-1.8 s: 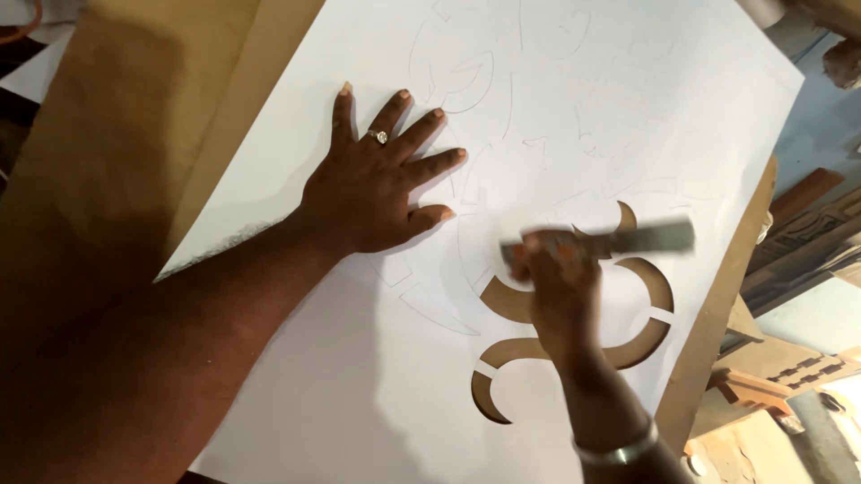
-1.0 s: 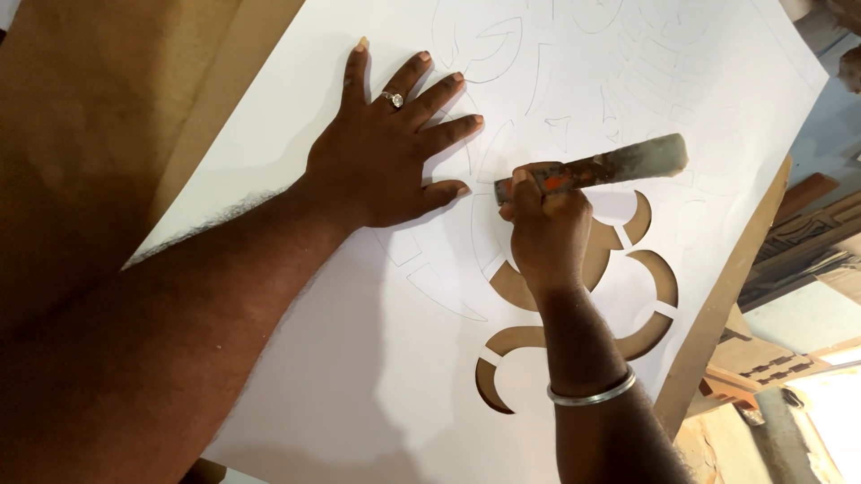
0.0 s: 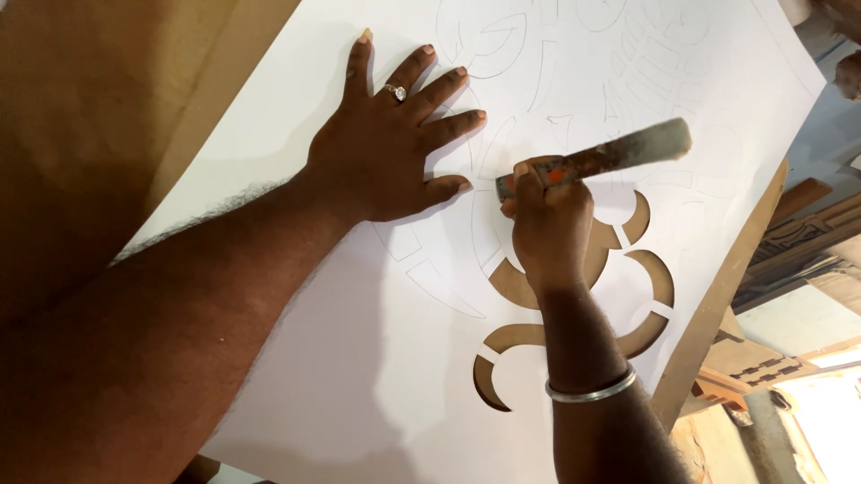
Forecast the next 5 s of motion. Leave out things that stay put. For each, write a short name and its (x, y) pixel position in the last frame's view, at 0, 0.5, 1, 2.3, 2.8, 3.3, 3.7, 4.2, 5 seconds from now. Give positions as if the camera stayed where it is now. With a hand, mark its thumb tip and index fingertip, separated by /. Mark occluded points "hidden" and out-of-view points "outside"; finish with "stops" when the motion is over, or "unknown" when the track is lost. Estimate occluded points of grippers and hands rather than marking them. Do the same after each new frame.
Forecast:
flat metal cutting knife: (593, 161) (596, 159) (591, 151) (584, 155) (579, 161) (575, 169) (573, 176) (572, 184) (589, 190)
right hand: (525, 170)/(512, 190) (524, 167)/(512, 192) (522, 170)/(509, 195) (516, 179)/(508, 191) (515, 190)/(508, 203) (511, 203)/(510, 223) (514, 212)/(514, 232) (520, 222)/(521, 241) (518, 204)/(510, 209)

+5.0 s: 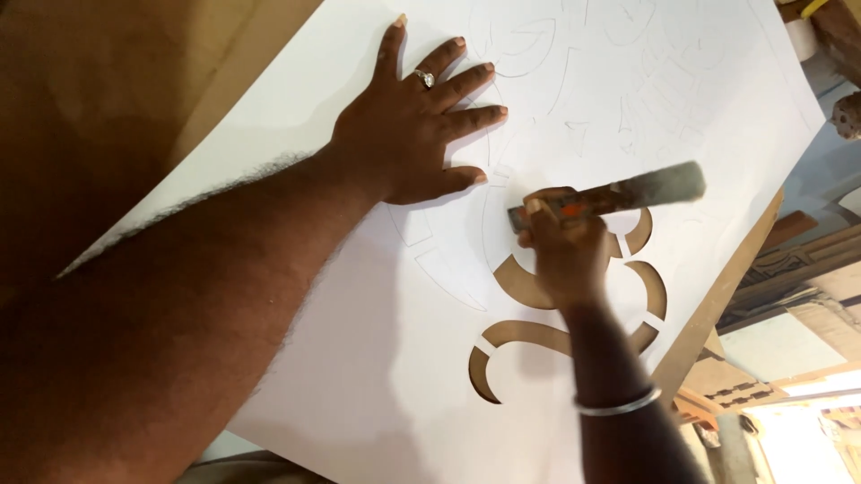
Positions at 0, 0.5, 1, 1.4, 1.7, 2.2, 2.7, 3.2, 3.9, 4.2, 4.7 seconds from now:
flat metal cutting knife: (605, 199) (593, 167) (593, 168) (588, 149) (583, 152) (576, 158) (571, 166) (565, 172) (561, 185) (560, 197) (557, 211)
right hand: (534, 206)/(525, 210) (520, 165)/(506, 185) (521, 167)/(506, 188) (518, 162)/(506, 181) (513, 165)/(501, 191) (508, 178)/(498, 208) (504, 185)/(495, 210) (503, 195)/(493, 216) (495, 210)/(489, 222) (496, 223)/(492, 232) (497, 237)/(491, 245)

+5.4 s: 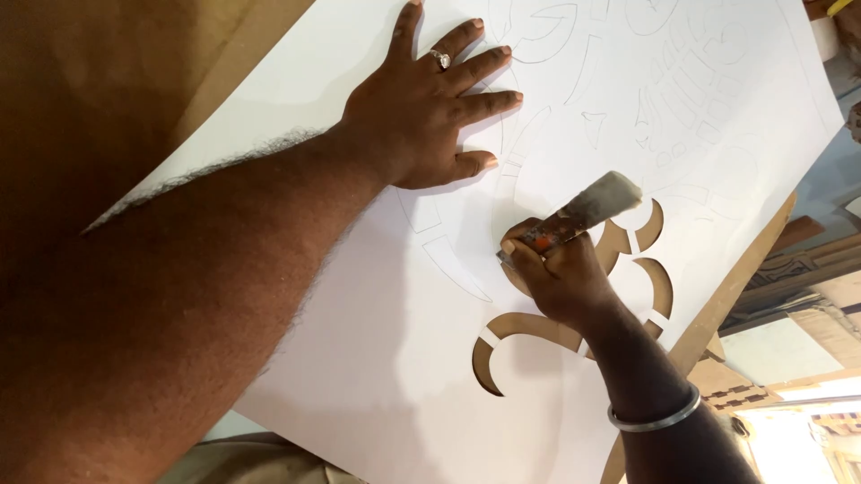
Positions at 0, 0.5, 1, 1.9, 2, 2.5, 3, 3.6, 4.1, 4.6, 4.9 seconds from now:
flat metal cutting knife: (570, 221) (615, 214) (617, 205) (598, 225) (608, 225) (620, 235) stops
small curved white paper cutout: hidden (506, 212) (506, 212) (495, 195) (504, 190) (548, 159) (549, 170) (538, 179) (535, 182) (545, 161) (546, 150)
left hand: (487, 164)/(511, 96) (489, 165)/(512, 97) (491, 165)/(513, 96) (493, 172)/(515, 160) (497, 165)/(510, 157) (512, 158)/(514, 150) (512, 158)/(518, 150) (503, 169)/(509, 153) (503, 171)/(510, 153) (510, 161)/(511, 152) (520, 153)/(517, 145)
right hand: (511, 245)/(506, 251) (540, 224)/(533, 225) (543, 217)/(534, 218) (530, 206)/(519, 196) (547, 203)/(535, 192) (583, 212)/(564, 197) stops

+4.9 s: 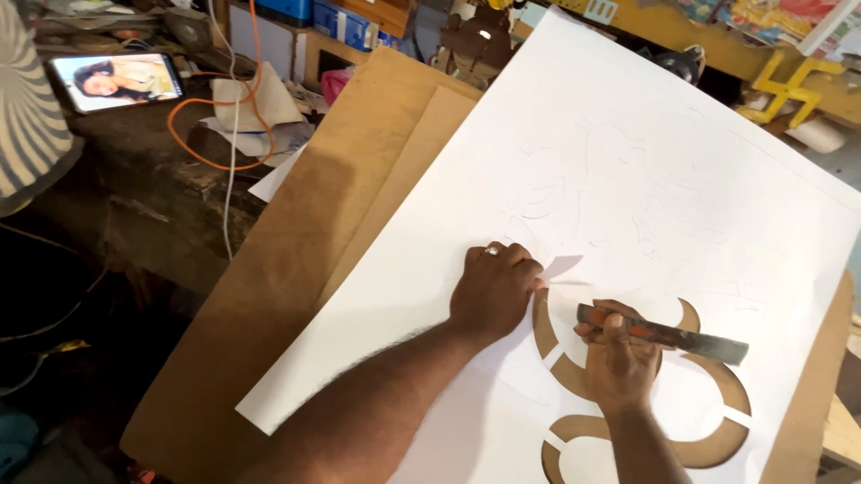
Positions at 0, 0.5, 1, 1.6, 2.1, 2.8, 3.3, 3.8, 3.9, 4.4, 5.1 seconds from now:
flat metal cutting knife: (659, 333) (663, 336) (664, 340) (677, 345) (674, 343) (666, 328) (673, 320) (679, 345) (681, 339) (653, 300) (643, 292)
large white stencil sheet: (595, 288) (595, 288) (595, 288) (595, 288) (595, 288) (606, 299) (613, 308) (605, 318) (606, 327) stops
small curved white paper cutout: (565, 273) (569, 300) (562, 291) (241, 423) hidden hidden hidden hidden hidden hidden hidden
left hand: (539, 282)/(536, 277) (533, 305)/(539, 292) (525, 300)/(526, 297) (211, 431)/(212, 442) (258, 419)/(255, 417) (318, 455)/(320, 429) (336, 463)/(337, 427) outside (503, 447)/(517, 420) (546, 332)/(550, 289) (541, 335)/(546, 289)
right hand: (616, 316)/(600, 305) (620, 317)/(602, 307) (622, 321)/(604, 311) (630, 326)/(611, 316) (626, 324)/(610, 314) (610, 306)/(599, 296) (618, 298)/(611, 289) (620, 325)/(614, 315) (619, 324)/(614, 315) (599, 299)/(589, 305) (591, 298)/(579, 306)

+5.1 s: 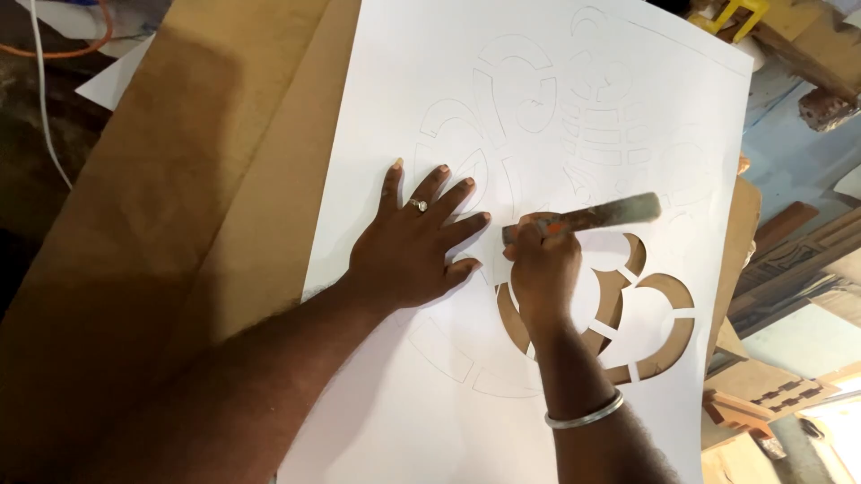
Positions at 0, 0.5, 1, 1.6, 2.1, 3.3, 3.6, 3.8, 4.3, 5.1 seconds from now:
flat metal cutting knife: (580, 221) (575, 220) (571, 222) (564, 225) (560, 229) (549, 236) (584, 225) (580, 217) (579, 214) (571, 215)
right hand: (526, 226)/(512, 234) (522, 230)/(509, 241) (517, 236)/(505, 249) (514, 243)/(506, 263) (510, 245)/(504, 256) (505, 265)/(501, 274) (525, 242)/(518, 248) (522, 227)/(517, 238) (523, 222)/(517, 228) (518, 230)/(512, 235)

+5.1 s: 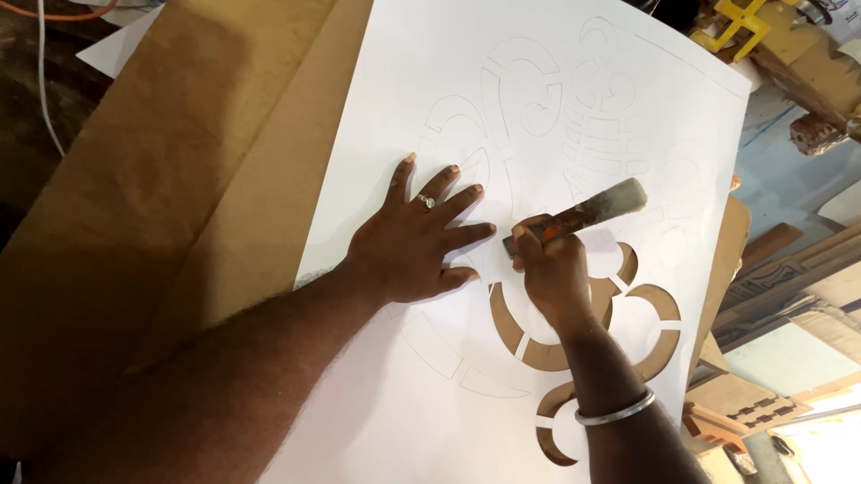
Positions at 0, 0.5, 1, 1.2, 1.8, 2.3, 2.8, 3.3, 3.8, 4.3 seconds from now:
flat metal cutting knife: (574, 219) (573, 225) (570, 236) (569, 238) (565, 240) (591, 240) (561, 199) (551, 200) stops
right hand: (521, 231)/(515, 237) (520, 239)/(515, 245) (519, 252)/(515, 261) (518, 255)/(514, 267) (517, 263)/(517, 278) (530, 243)/(522, 242) (511, 220)/(505, 221) stops

